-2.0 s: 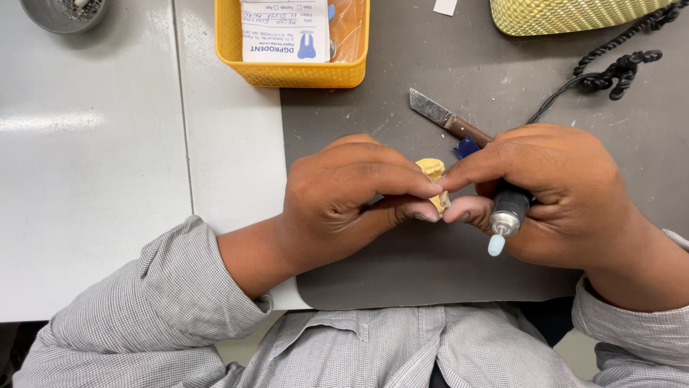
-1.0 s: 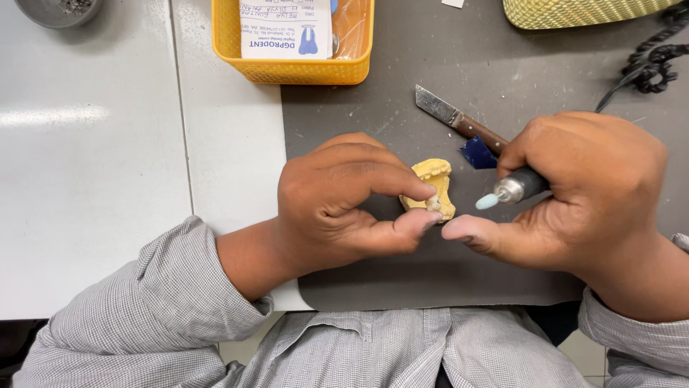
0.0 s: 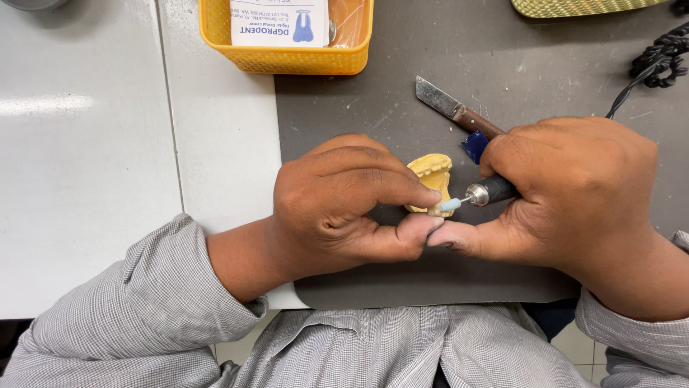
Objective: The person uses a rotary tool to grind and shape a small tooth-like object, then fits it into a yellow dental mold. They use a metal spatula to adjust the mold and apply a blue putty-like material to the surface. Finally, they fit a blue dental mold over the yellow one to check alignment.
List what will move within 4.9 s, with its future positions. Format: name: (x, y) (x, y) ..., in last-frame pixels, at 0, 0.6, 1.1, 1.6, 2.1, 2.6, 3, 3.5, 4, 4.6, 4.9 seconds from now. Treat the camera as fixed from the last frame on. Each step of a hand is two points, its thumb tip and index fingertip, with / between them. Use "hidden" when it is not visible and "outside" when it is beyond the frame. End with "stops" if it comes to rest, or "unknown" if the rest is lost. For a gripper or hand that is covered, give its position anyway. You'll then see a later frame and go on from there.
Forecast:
right hand: (421, 228)/(500, 169) (420, 229)/(498, 171) (424, 225)/(502, 177) (425, 225)/(498, 176) (424, 225)/(499, 179) (425, 228)/(506, 180) (424, 229)/(504, 185) (422, 230)/(498, 183) (421, 230)/(494, 178) stops

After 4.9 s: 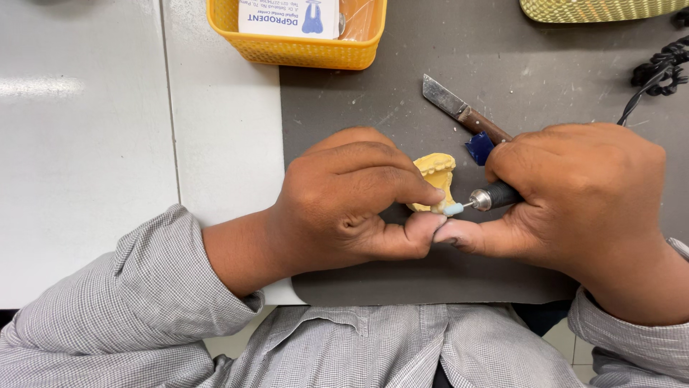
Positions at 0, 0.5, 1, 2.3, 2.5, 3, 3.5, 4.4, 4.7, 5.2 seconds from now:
black rotary tool: (509, 193) (510, 192) (514, 192) (557, 86) (590, 108) (618, 99) stops
small artificial tooth: (439, 207) (440, 209) (442, 210) (437, 173) (437, 173) (446, 192) (489, 188) (414, 276) (414, 276) (456, 221)
yellow dental mold: (435, 179) (435, 179) (435, 179) (435, 179) (435, 179) (435, 179) (422, 183) (402, 136) (408, 138) (408, 137)
left hand: (449, 220)/(434, 195) (441, 224)/(426, 203) (447, 221)/(434, 200) (435, 200)/(433, 174) (434, 194)/(433, 169) (441, 215)/(445, 184) (423, 232)/(450, 161) (415, 176)/(423, 100) (431, 180)/(419, 91) (426, 189)/(422, 101)
right hand: (433, 219)/(504, 175) (433, 225)/(508, 175) (434, 224)/(505, 175) (546, 109)/(567, 63) (522, 124)/(553, 80) (456, 204)/(480, 185) (483, 204)/(512, 179) (487, 127)/(485, 109) (460, 208)/(457, 187) (418, 277)/(403, 263)

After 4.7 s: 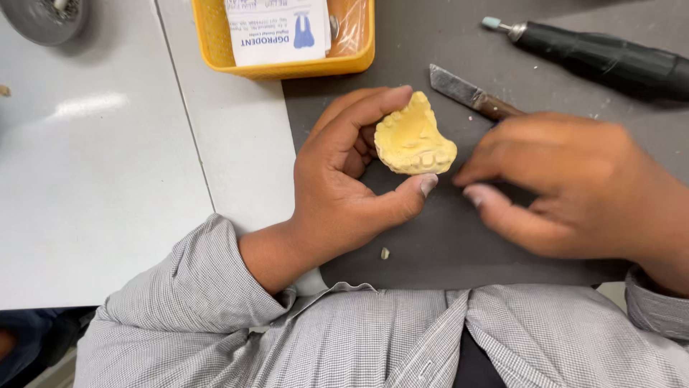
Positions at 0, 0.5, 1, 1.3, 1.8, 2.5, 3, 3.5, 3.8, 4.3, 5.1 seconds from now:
small artificial tooth: (384, 253) (434, 207) (503, 144) (488, 154) (553, 120) (486, 189) (485, 184) (470, 187) (468, 185) (475, 182) (479, 195)
yellow dental mold: (413, 137) (414, 137) (416, 144) (418, 149) (442, 106) (447, 147) (448, 148) (442, 150) (440, 154) (442, 152) (445, 157)
left hand: (430, 173)/(404, 90) (426, 182)/(410, 100) (427, 190)/(425, 93) (423, 193)/(414, 117) (438, 134)/(440, 81) (456, 209)/(445, 114) (456, 209)/(439, 120) (452, 209)/(433, 117) (450, 213)/(428, 122) (452, 214)/(428, 122) (460, 221)/(437, 129)
right hand: (468, 198)/(461, 178) (434, 271)/(416, 257) (502, 162)/(511, 134) (508, 161)/(501, 146) (563, 114)/(562, 91) (509, 189)/(500, 163) (502, 187)/(496, 165) (494, 191)/(488, 171) (492, 180)/(488, 159) (494, 182)/(484, 169) (494, 203)/(493, 176)

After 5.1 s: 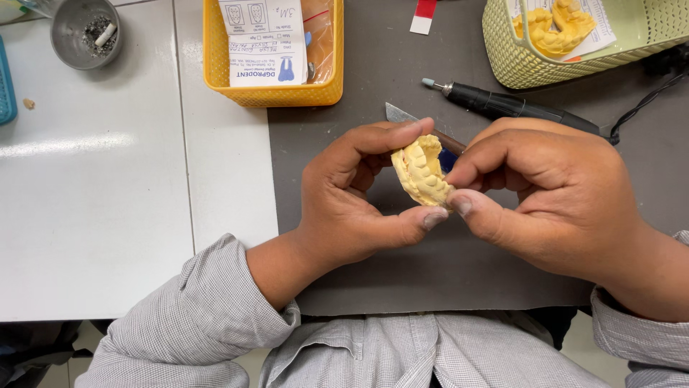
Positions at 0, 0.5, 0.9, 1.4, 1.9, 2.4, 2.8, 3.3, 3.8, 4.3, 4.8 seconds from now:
small artificial tooth: (449, 191) (445, 188) (449, 183) (446, 184) (446, 186) (443, 198) (441, 200) (448, 212) (447, 230) (447, 235) (500, 211)
yellow dental mold: (422, 170) (417, 164) (417, 164) (417, 167) (418, 168) (419, 176) (417, 178) (423, 185) (426, 200) (430, 202) (429, 190)
left hand: (435, 217)/(414, 141) (430, 209)/(409, 132) (430, 211)/(408, 134) (428, 214)/(407, 136) (431, 210)/(407, 138) (419, 216)/(408, 140) (420, 226)/(400, 150) (429, 239)/(394, 171) (429, 250)/(397, 186) (435, 250)/(408, 192) (431, 243)/(403, 170)
right hand: (462, 201)/(460, 180) (451, 204)/(451, 173) (458, 185)/(458, 167) (459, 193)/(455, 172) (463, 188)/(457, 173) (472, 202)/(452, 186) (472, 223)/(453, 189) (459, 251)/(470, 197) (448, 256)/(466, 225) (446, 257)/(457, 229) (512, 224)/(497, 195)

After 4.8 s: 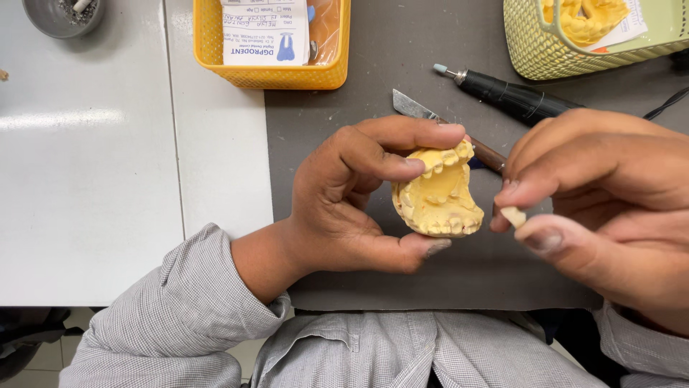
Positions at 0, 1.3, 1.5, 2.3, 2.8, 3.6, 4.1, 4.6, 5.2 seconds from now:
small artificial tooth: (514, 217) (449, 204) (447, 198) (419, 175) (379, 156) (391, 143) (390, 130) (395, 126) (388, 186)
yellow dental mold: (437, 190) (419, 182) (418, 178) (399, 161) (396, 147) (405, 137) (406, 125) (401, 117) (397, 163)
white printed paper slip: (266, 29) (266, 29) (266, 29) (266, 29) (266, 29) (377, 9) outside stops
blue dental mold: hidden hidden hidden hidden hidden (273, 6) outside (353, 47) (512, 166)
left hand: (435, 246)/(411, 168) (427, 231)/(391, 161) (428, 225)/(392, 159) (405, 195)/(385, 131) (359, 135)/(423, 104) (368, 124)/(433, 91) (366, 112)/(431, 76) (369, 124)/(401, 65) (368, 188)/(391, 104)
right hand: (526, 231)/(511, 199) (458, 228)/(468, 196) (453, 216)/(461, 188) (462, 209)/(481, 154) outside unknown

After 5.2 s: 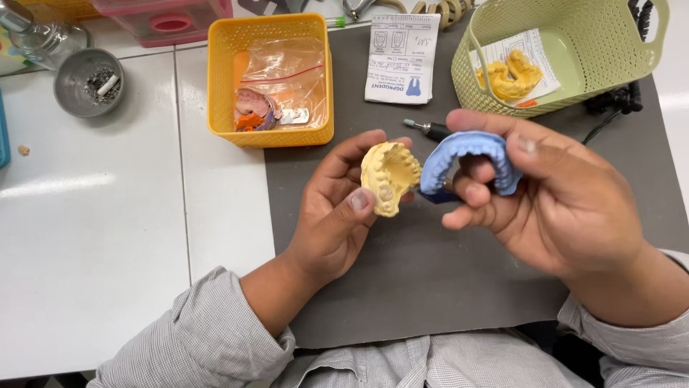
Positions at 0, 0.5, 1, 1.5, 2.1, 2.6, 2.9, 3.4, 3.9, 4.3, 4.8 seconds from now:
small artificial tooth: (384, 194) (373, 170) (386, 180) hidden hidden hidden hidden hidden hidden hidden hidden
yellow dental mold: (390, 176) (376, 156) (385, 166) (398, 173) (402, 177) (403, 180) (402, 181) (402, 185) (391, 174) (397, 178) (400, 185)
blue dental mold: (469, 158) (437, 163) (448, 145) (427, 173) (428, 172) (428, 172) (428, 172) (426, 174) (413, 167) (419, 174) (422, 180)
left hand: (370, 193)/(381, 133) (356, 167)/(368, 119) (370, 179)/(376, 129) (396, 212)/(381, 142) (401, 222)/(387, 150) (404, 226)/(387, 156) (403, 228)/(388, 160) (401, 231)/(384, 163) (394, 215)/(375, 146) (398, 224)/(381, 150) (399, 239)/(387, 160)
right hand: (528, 137)/(461, 123) (474, 178)/(417, 137) (505, 145)/(419, 145) (436, 235)/(437, 137) (440, 234)/(437, 140) (445, 235)/(444, 141) (446, 239)/(446, 143) (440, 244)/(441, 142) (428, 212)/(429, 135) (433, 216)/(436, 147) (437, 229)/(444, 148)

